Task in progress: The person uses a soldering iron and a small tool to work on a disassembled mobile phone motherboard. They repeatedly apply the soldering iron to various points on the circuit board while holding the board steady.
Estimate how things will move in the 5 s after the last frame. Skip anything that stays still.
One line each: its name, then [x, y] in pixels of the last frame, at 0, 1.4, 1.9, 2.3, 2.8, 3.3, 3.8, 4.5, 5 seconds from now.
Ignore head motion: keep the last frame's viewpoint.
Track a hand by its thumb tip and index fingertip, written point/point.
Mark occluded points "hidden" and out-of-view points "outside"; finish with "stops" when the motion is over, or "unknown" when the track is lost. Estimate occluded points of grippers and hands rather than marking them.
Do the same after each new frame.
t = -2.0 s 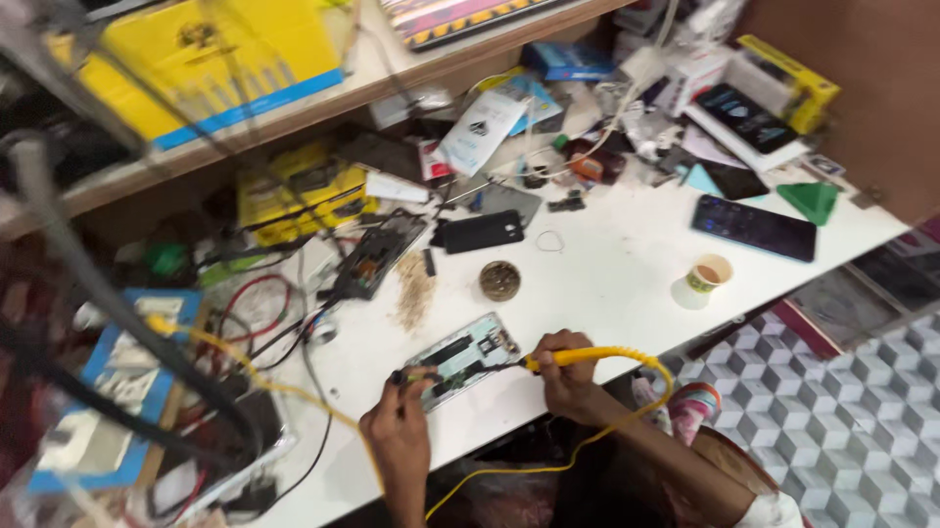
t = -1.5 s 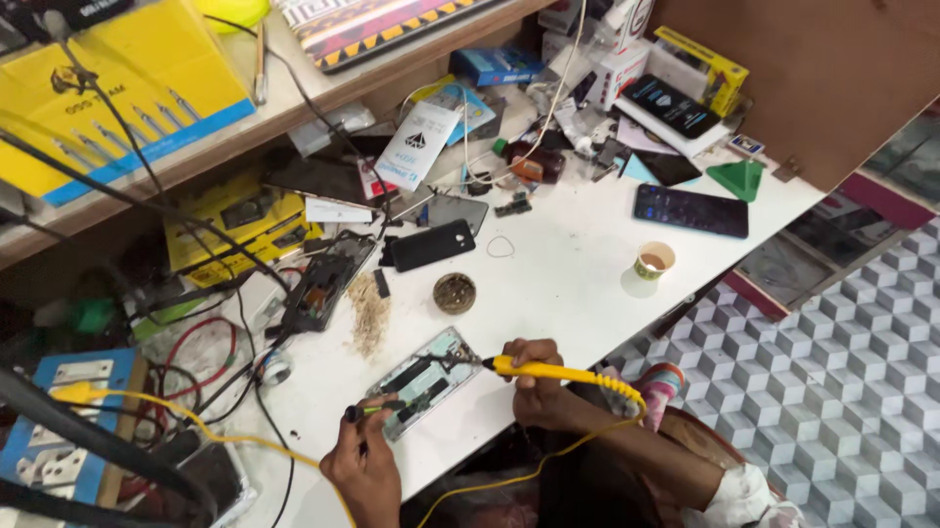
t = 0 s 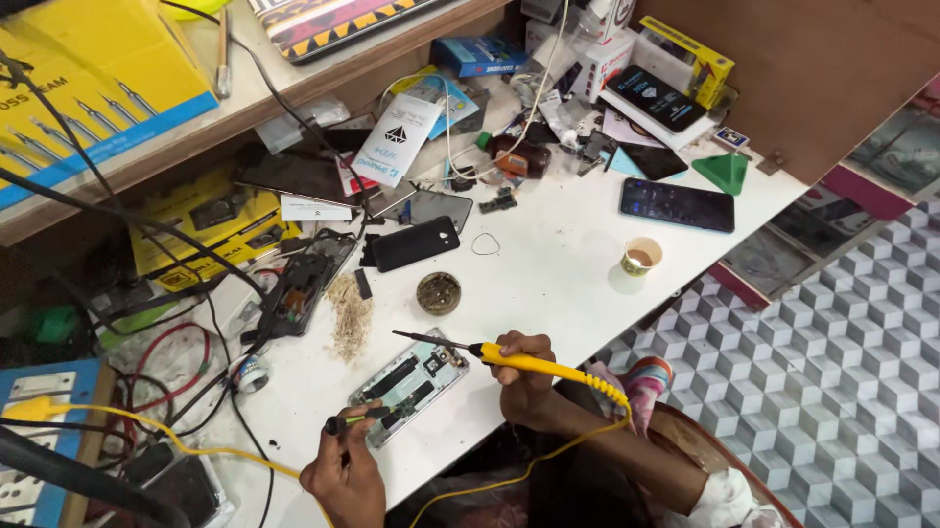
yellow soldering iron: [514, 359] [516, 349] [512, 351] [511, 352] [512, 362] [502, 360] [451, 388] [435, 358] [531, 300]
right hand: [502, 377]/[506, 351] [514, 338]/[512, 343] [508, 342]/[508, 345] [508, 344]/[509, 346] [506, 351]/[508, 356] [492, 348]/[496, 356] [422, 390]/[434, 389] [402, 374]/[424, 375] [521, 288]/[521, 293]

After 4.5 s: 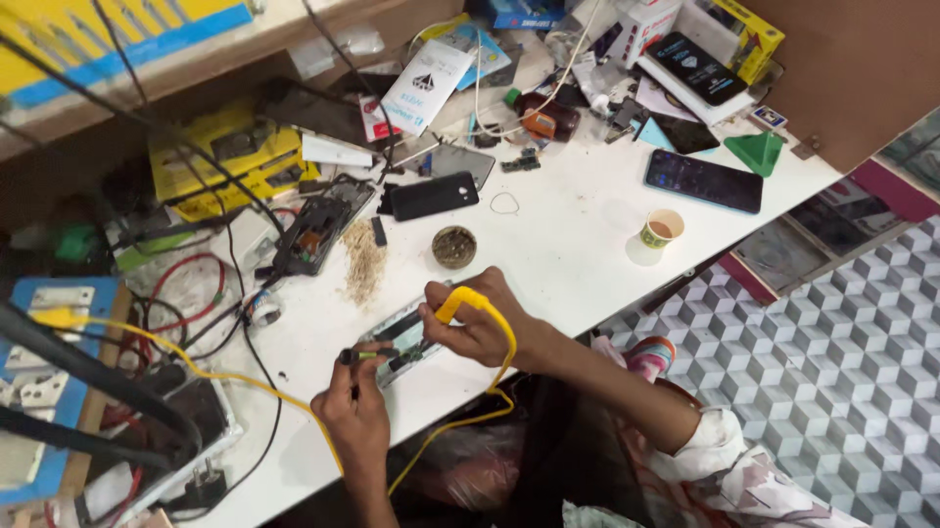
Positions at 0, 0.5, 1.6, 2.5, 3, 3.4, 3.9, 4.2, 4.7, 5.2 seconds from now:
yellow soldering iron: [455, 301] [554, 255] [525, 249] [518, 257] [519, 262] [518, 260] [552, 292] [554, 288] [531, 309] [534, 320]
small black and green screwdriver: [360, 356] [352, 359] [355, 353] [357, 358] [355, 356] [344, 358] [329, 359] [337, 378] [368, 373] [342, 379]
left hand: [365, 357]/[371, 349] [359, 357]/[364, 347] [362, 353]/[366, 343] [362, 356]/[366, 345] [363, 354]/[367, 347] [354, 360]/[355, 350] [331, 362]/[337, 337] [325, 414]/[348, 364] [367, 370]/[378, 354] [336, 375]/[350, 356]
right hand: [420, 314]/[442, 317] [546, 241]/[545, 248] [500, 246]/[506, 238] [497, 254]/[503, 243] [497, 256]/[505, 248] [502, 261]/[510, 251] [552, 282]/[549, 283] [562, 277]/[553, 283] [530, 293]/[521, 302] [534, 305]/[525, 313]

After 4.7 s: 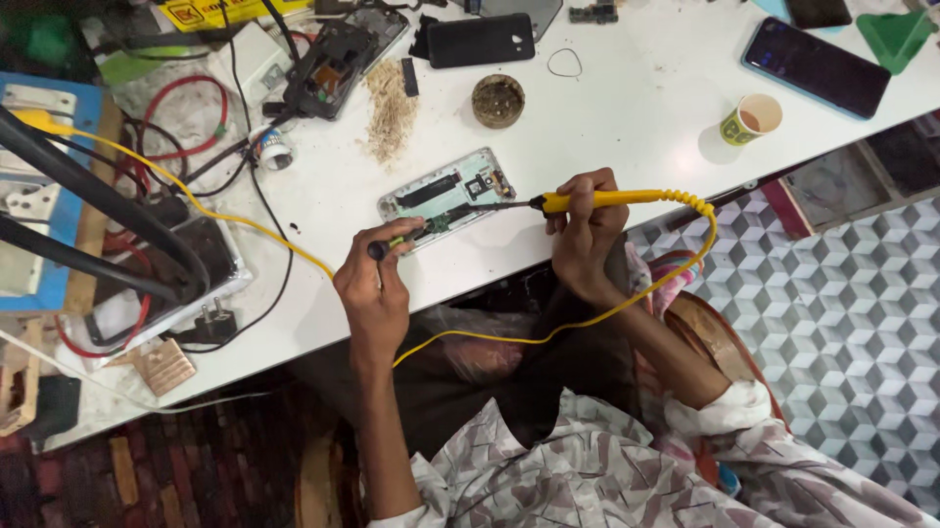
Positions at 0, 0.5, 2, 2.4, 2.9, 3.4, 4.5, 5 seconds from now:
yellow soldering iron: [582, 201] [581, 214] [593, 215] [574, 207] [583, 220] [583, 220] [540, 210] [540, 193]
small black and green screwdriver: [391, 243] [363, 246] [386, 223] [392, 227] [391, 221] [392, 223] [388, 230] [394, 237]
left hand: [390, 240]/[405, 224] [355, 241]/[373, 222] [395, 221]/[406, 211] [399, 221]/[412, 213] [399, 217]/[410, 211] [392, 223]/[404, 213] [390, 227]/[403, 220] [392, 228]/[410, 218]
right hand: [587, 181]/[570, 191] [587, 197]/[571, 205] [605, 198]/[587, 204] [576, 190]/[566, 197] [590, 203]/[577, 211] [589, 201]/[577, 210] [508, 188]/[521, 210] [509, 171]/[519, 194]

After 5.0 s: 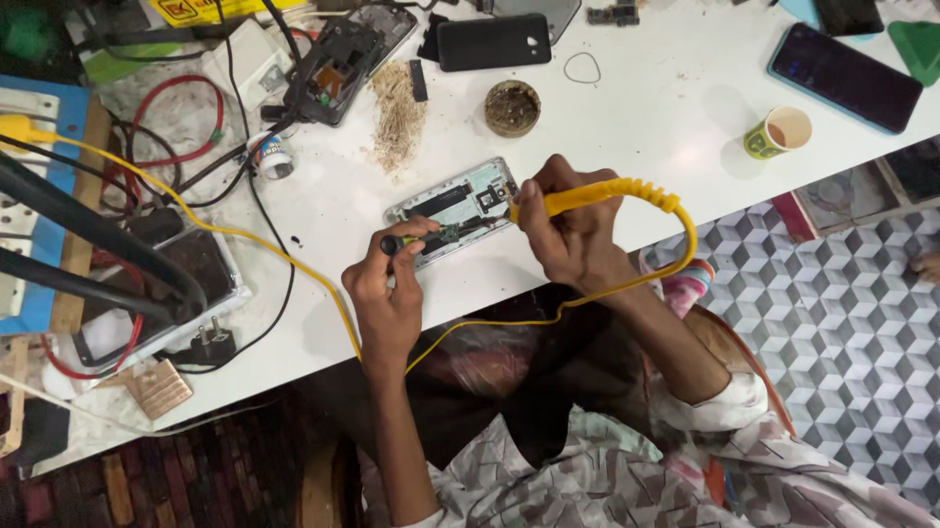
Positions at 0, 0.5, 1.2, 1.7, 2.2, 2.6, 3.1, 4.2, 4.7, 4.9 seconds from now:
yellow soldering iron: [558, 201] [535, 200] [517, 227] [522, 218] [548, 202] [598, 214] [601, 224] [592, 229] [599, 207] [597, 210]
right hand: [526, 178]/[536, 202] [498, 208]/[491, 207] [471, 232]/[496, 223] [480, 227]/[497, 214] [511, 198]/[524, 199] [603, 193]/[583, 199] [604, 213]/[588, 210] [597, 221]/[585, 217] [608, 192]/[584, 198] [600, 192]/[582, 199]

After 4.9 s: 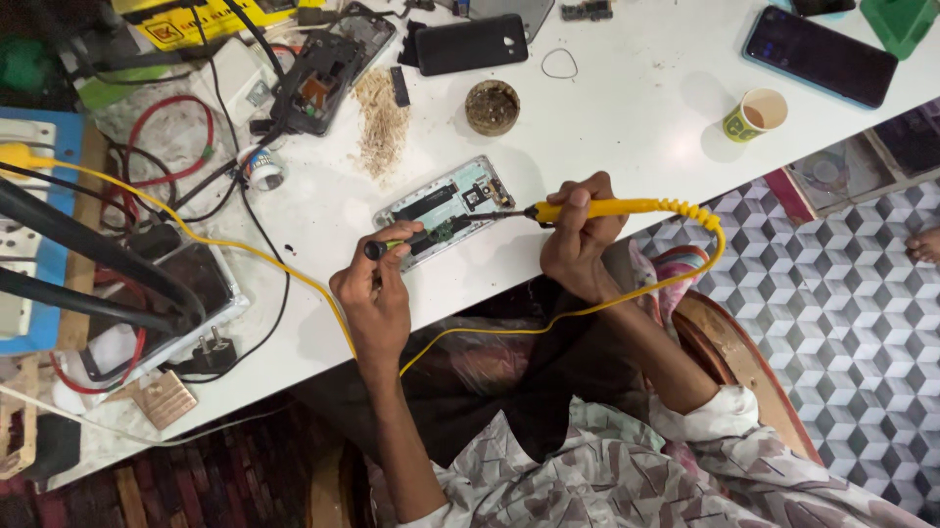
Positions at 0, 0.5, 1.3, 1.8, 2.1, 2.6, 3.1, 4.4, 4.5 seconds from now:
yellow soldering iron: [579, 210] [575, 224] [570, 231] [570, 235] [568, 236] [581, 224] [582, 218] [597, 225] [595, 204]
right hand: [579, 192]/[564, 200] [570, 201]/[563, 213] [563, 210]/[556, 224] [565, 212]/[559, 229] [563, 214]/[559, 232] [584, 209]/[574, 213] [577, 205]/[570, 208] [603, 197]/[584, 214] [605, 200]/[588, 214]

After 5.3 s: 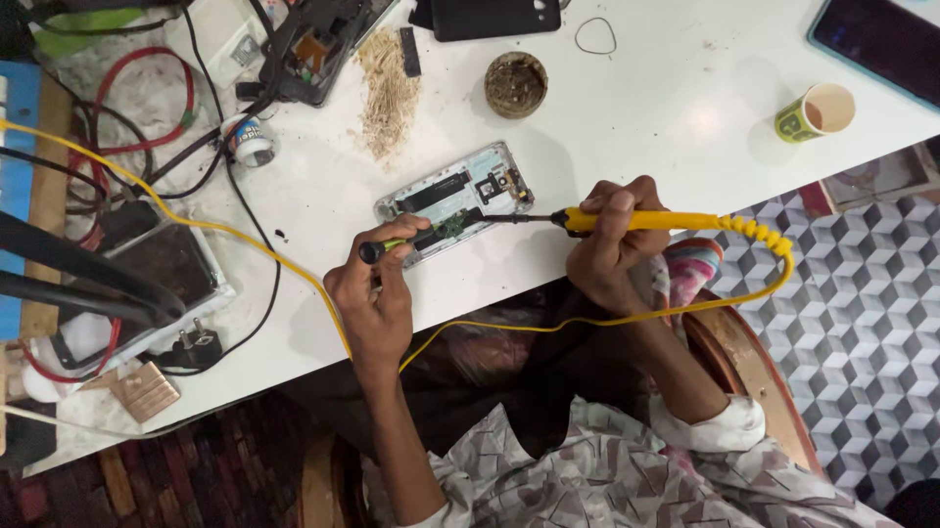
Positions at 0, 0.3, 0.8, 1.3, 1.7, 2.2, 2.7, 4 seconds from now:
yellow soldering iron: [614, 220] [615, 222] [617, 227] [627, 228] [621, 214] [607, 242] [616, 217] [606, 186]
small black and green screwdriver: [386, 246] [387, 250] [388, 255] [383, 252] [388, 251] [381, 273] [387, 240] [389, 249]
right hand: [624, 197]/[606, 212] [625, 198]/[606, 209] [628, 200]/[608, 214] [637, 204]/[614, 219] [640, 188]/[612, 203] [628, 201]/[601, 209] [600, 224]/[601, 205] [598, 173]/[598, 163]

